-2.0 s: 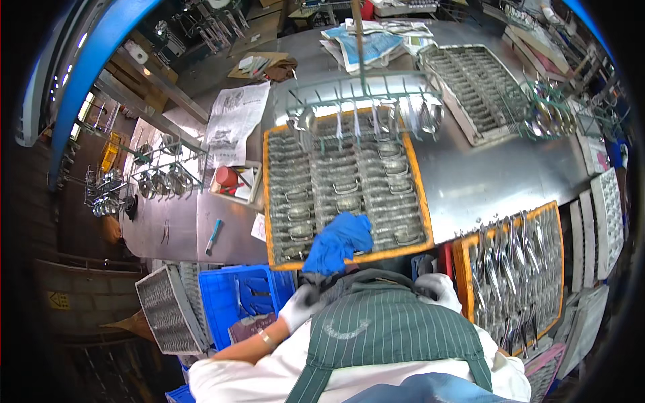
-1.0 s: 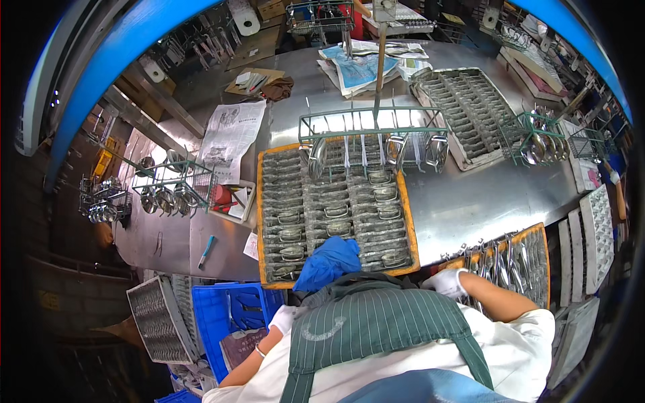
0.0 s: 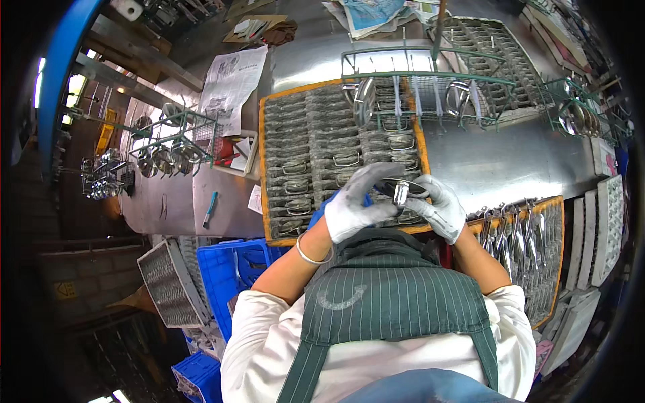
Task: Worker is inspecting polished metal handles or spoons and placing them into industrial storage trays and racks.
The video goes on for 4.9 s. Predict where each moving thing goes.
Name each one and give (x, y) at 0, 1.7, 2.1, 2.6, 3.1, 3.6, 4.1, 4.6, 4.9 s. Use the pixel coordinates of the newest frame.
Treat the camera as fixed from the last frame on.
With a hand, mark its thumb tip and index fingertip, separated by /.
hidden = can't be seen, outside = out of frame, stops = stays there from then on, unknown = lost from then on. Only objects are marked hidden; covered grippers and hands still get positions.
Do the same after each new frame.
polished metal handle: (401, 191) (405, 179) (395, 178) (395, 178) hidden hidden hidden hidden hidden
polished metal handle: (363, 101) (363, 101) (363, 101) (398, 92) (350, 164) (358, 167) (369, 189) (372, 161) (336, 141)
left hand: (392, 209)/(392, 168) (348, 212)/(346, 202) (344, 212)/(342, 203) (346, 203)/(344, 194) (356, 166)/(361, 178) (347, 167)/(337, 133) (366, 173)/(361, 160) (313, 183)/(311, 173) (315, 218)/(313, 215)
right hand: (406, 206)/(408, 192) (401, 182)/(403, 175) (393, 159)/(405, 151) (404, 109)/(411, 117) (364, 183)/(365, 167) (376, 157)/(363, 162) (370, 169)/(362, 180) (373, 164)/(378, 160) (338, 142)/(341, 137)

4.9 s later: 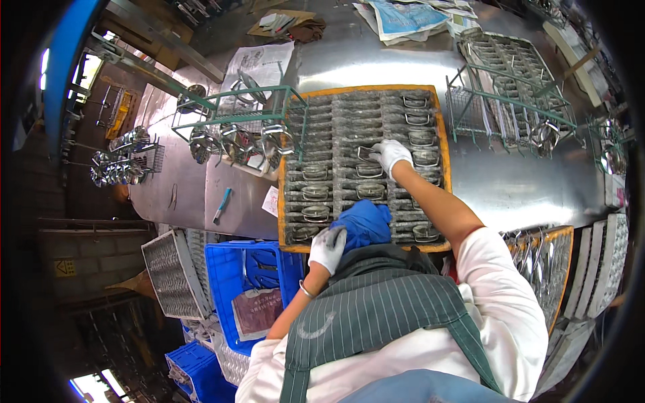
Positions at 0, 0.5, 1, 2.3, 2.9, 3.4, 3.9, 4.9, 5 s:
white molded tray: (514, 86) (514, 86) (514, 86) (514, 86) (514, 86) (514, 86) (514, 86) (514, 86) (495, 80)
polished metal handle: (544, 136) (544, 136) (548, 135) (398, 178) (339, 201) (302, 149) hidden hidden hidden
left hand: (343, 233)/(341, 229) (343, 232)/(342, 226) (371, 213)/(375, 210) (384, 171)/(384, 148) (335, 199)/(328, 186) (292, 237)/(288, 229) (287, 214)/(286, 209) (353, 221)/(353, 210) (337, 228)/(335, 216)
right hand: (373, 156)/(375, 150) (375, 153)/(376, 150) (542, 137)/(555, 138) (419, 167)/(400, 169) (336, 198)/(338, 203) (316, 143)/(323, 138) (323, 179)/(324, 173) (505, 148)/(506, 150) (479, 134)/(481, 134)

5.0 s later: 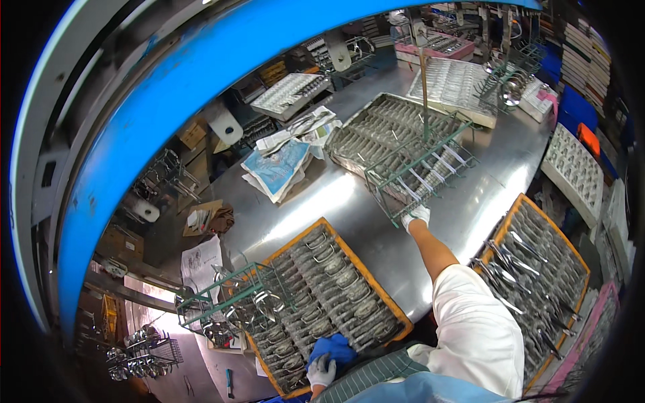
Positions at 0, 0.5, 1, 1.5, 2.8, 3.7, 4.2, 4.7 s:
white molded tray: (398, 146) (402, 150) (399, 182) (410, 175) (585, 260) hidden hidden hidden
left hand: (334, 362)/(328, 354) (339, 364)/(331, 356) (328, 362)/(320, 356) (331, 350)/(325, 344) (362, 323)/(365, 315) (384, 326)/(387, 316) (322, 368)/(318, 358) (210, 322)/(210, 322)
right hand: (405, 211)/(407, 209) (410, 213)/(410, 209) (417, 217)/(436, 208) (429, 209)/(447, 207) (573, 337)/(590, 332) (596, 324)/(601, 315) (396, 295)/(391, 290) (317, 340)/(317, 332)

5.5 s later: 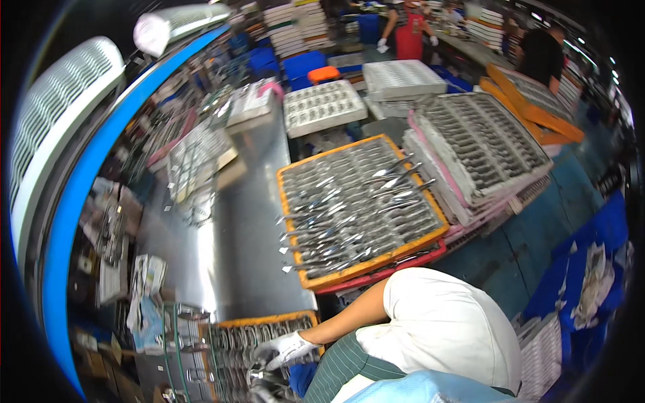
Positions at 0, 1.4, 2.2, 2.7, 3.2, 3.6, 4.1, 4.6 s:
polished metal handle: (264, 377) (290, 349) outside outside (234, 379) (226, 399) stops
left hand: (262, 350)/(260, 349) (314, 349)/(276, 335) (274, 401)/(256, 399) outside outside outside outside outside
right hand: (269, 371)/(253, 358) (289, 339)/(283, 344) (261, 397)/outside outside (231, 378)/(228, 376) outside outside outside

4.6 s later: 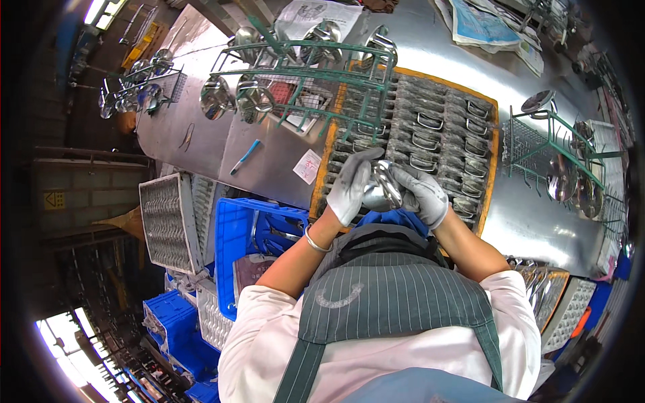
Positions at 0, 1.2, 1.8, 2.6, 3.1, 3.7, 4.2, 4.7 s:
polished metal handle: (383, 183) (425, 81) hidden hidden hidden hidden hidden hidden
polished metal handle: (254, 98) (254, 98) (265, 72) (259, 118) (288, 133) (301, 147) (336, 155) (330, 150)
polished metal handle: (380, 48) (380, 48) (393, 24) outside (440, 123) (371, 185) hidden hidden
left hand: (373, 165)/(377, 154) (365, 189)/(362, 170) (284, 114)/(267, 105) (273, 129)/(290, 121) (291, 143)/(304, 136) (302, 156)/(312, 150) (332, 158)/(341, 155) (356, 161)/(368, 173)
right hand: (396, 175)/(388, 176) (428, 85)/(434, 83) (429, 69)/(428, 68) (461, 20)/(449, 17) (455, 124)/(447, 121) (379, 179)/(384, 177) (364, 152)/(349, 158) (362, 165)/(355, 157)

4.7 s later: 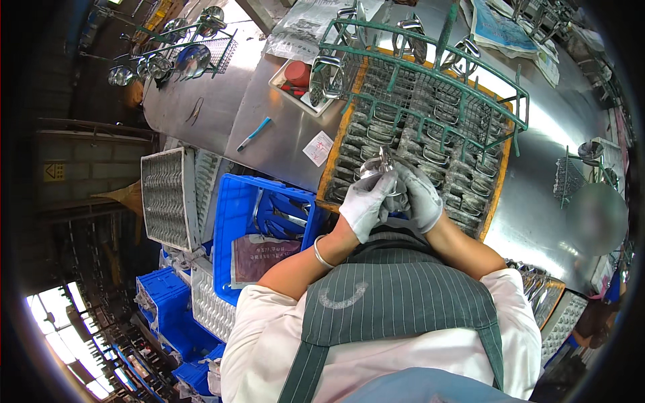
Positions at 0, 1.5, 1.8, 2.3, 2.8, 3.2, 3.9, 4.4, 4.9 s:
polished metal handle: (378, 171) (408, 122) hidden hidden hidden hidden hidden hidden hidden
polished metal handle: (324, 79) (324, 79) (324, 79) (344, 40) (329, 106) (321, 110) (325, 113) (314, 96) (294, 66)
left hand: (391, 175)/(400, 188) (358, 170)/(353, 159) (347, 187)/(346, 182) (357, 82)/(351, 71) (336, 134)/(335, 125) (327, 108)/(326, 116) (334, 120)/(326, 116) (321, 98)/(321, 103) (331, 92)/(311, 80)
right hand: (394, 177)/(386, 166) (403, 123)/(399, 113) (399, 121)/(392, 111) (378, 122)/(376, 119) (352, 122)/(344, 117) (342, 128)/(339, 121) (338, 111)/(331, 118) (333, 99)/(327, 110) (323, 78)/(317, 89)

